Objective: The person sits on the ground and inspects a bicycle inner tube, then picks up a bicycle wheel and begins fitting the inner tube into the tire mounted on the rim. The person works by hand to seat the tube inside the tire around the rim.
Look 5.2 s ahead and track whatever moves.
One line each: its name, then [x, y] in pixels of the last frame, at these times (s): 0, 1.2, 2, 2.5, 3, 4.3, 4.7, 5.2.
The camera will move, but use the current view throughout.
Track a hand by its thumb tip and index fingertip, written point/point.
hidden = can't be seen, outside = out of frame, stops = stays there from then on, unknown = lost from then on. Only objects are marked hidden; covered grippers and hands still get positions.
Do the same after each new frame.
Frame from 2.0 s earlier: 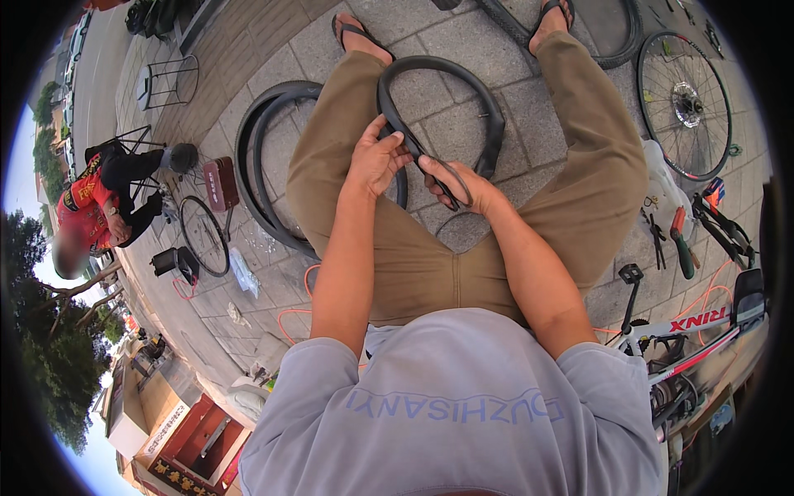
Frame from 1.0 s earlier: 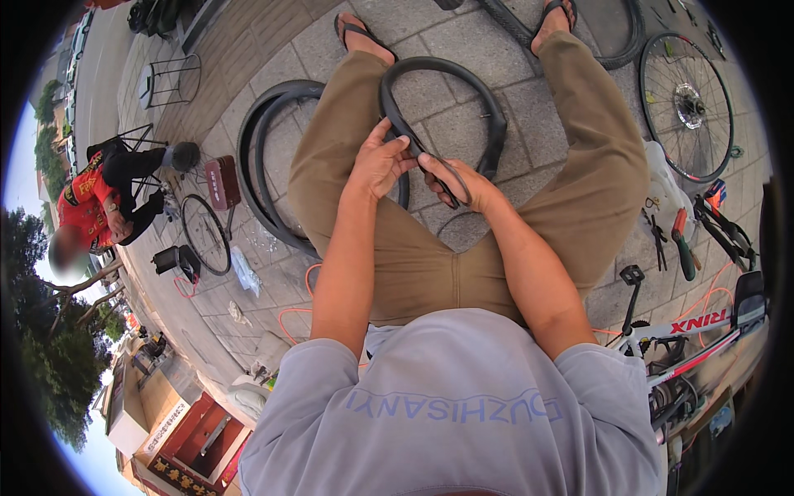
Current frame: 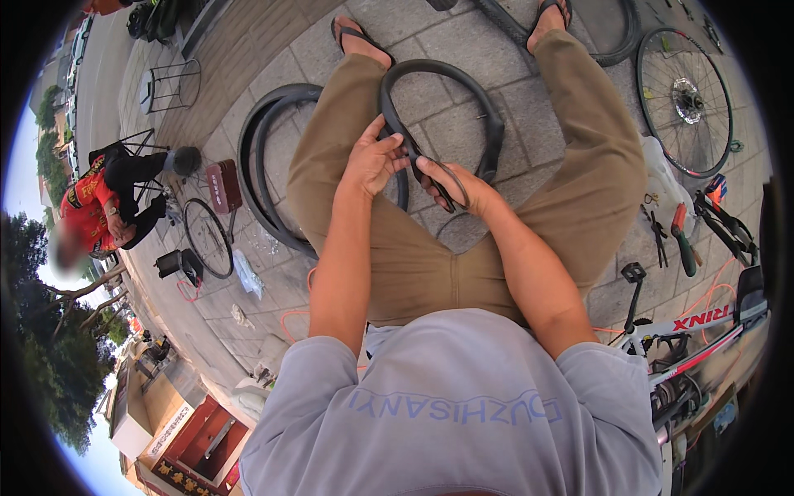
left hand: [399, 137]/[387, 117] [405, 142]/[397, 118] [393, 120]/[391, 107] [394, 136]/[383, 116] [396, 137]/[381, 117] [402, 141]/[388, 120] [398, 137]/[393, 119] [389, 117]/[389, 95]

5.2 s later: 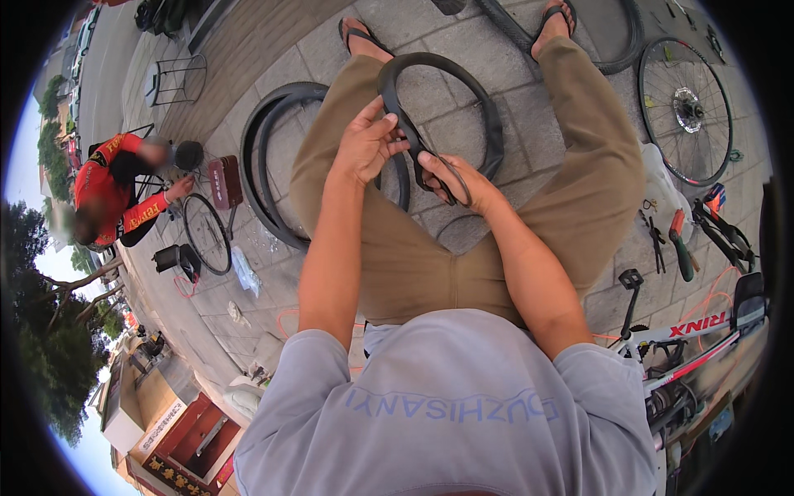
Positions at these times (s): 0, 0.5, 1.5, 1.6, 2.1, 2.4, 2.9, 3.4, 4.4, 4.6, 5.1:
black bicycle inner tube: [397, 112] [396, 126] [397, 126] [397, 126] [395, 125] [400, 125] [400, 125] [401, 121] [394, 128] stops
left hand: [394, 118]/[394, 97] [397, 136]/[388, 119] [401, 138]/[388, 121] [401, 137]/[389, 121] [402, 139]/[390, 119] [406, 143]/[392, 126] [406, 143]/[393, 124] [396, 124]/[398, 117] [398, 143]/[388, 124] stops

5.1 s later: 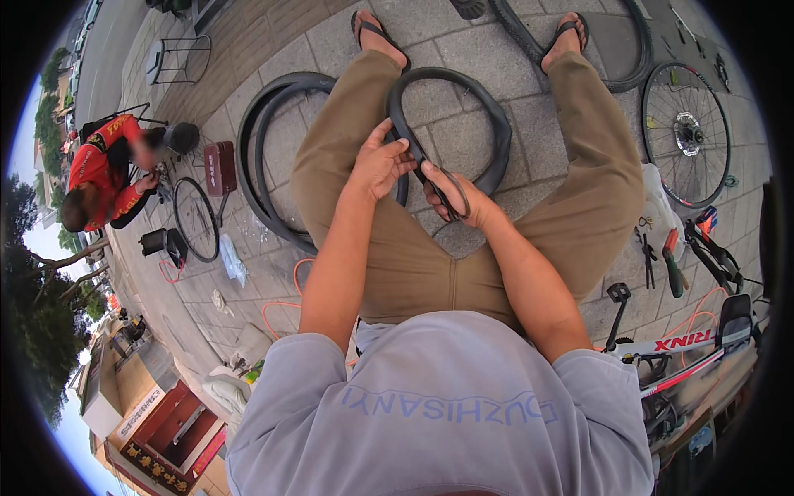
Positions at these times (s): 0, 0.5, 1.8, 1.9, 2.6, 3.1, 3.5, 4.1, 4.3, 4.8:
left hand: [405, 142]/[393, 121] [410, 149]/[400, 125] [400, 118]/[403, 99] [397, 119]/[400, 98] [406, 135]/[393, 115] [407, 137]/[394, 117] [412, 142]/[404, 118] [412, 142]/[406, 119] [412, 139]/[408, 120] [403, 121]/[405, 111]

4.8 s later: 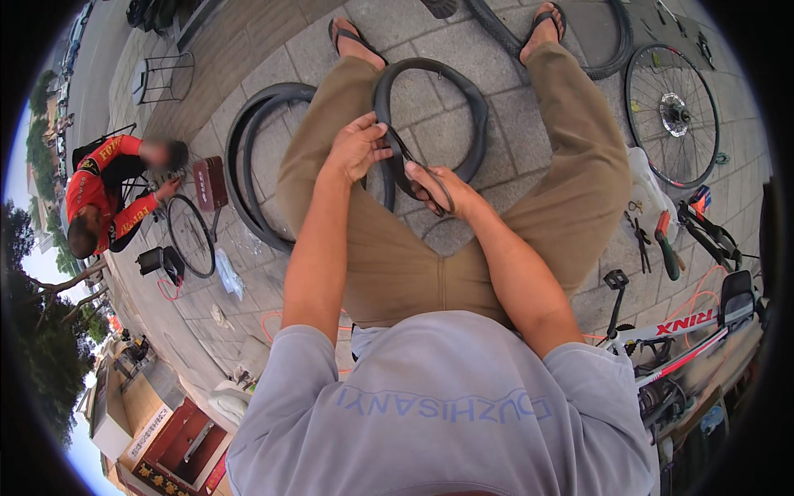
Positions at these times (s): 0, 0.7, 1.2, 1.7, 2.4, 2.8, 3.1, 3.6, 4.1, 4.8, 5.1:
left hand: [384, 124]/[386, 114] [389, 138]/[382, 120] [390, 138]/[384, 120] [393, 144]/[388, 123] [390, 139]/[392, 124] [388, 111]/[392, 110] [378, 112]/[384, 104] [381, 137]/[371, 114] [385, 140]/[375, 114] [388, 140]/[376, 114] [394, 145]/[384, 119]

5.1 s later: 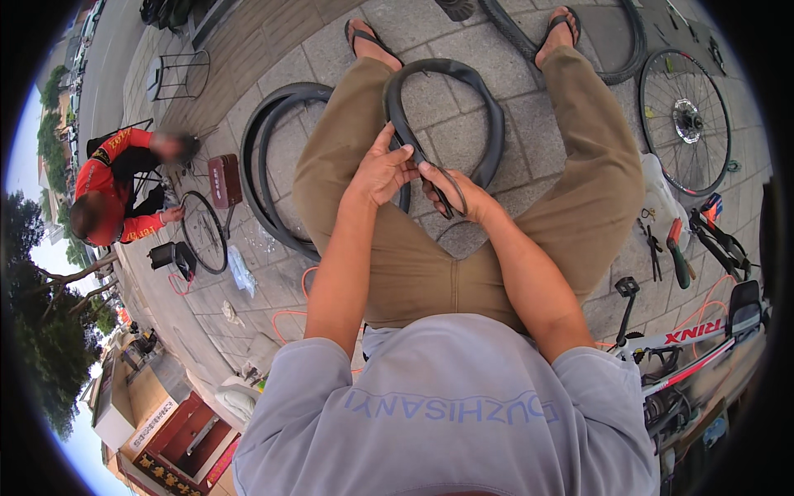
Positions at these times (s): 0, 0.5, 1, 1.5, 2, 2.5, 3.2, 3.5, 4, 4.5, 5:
left hand: [411, 148]/[400, 122] [411, 147]/[396, 124] [394, 127]/[401, 126] [402, 136]/[401, 124] [404, 143]/[390, 120] [404, 142]/[391, 119] [412, 150]/[397, 125] [413, 148]/[397, 125] [415, 151]/[399, 124] [416, 152]/[397, 127] [409, 112]/[411, 114]

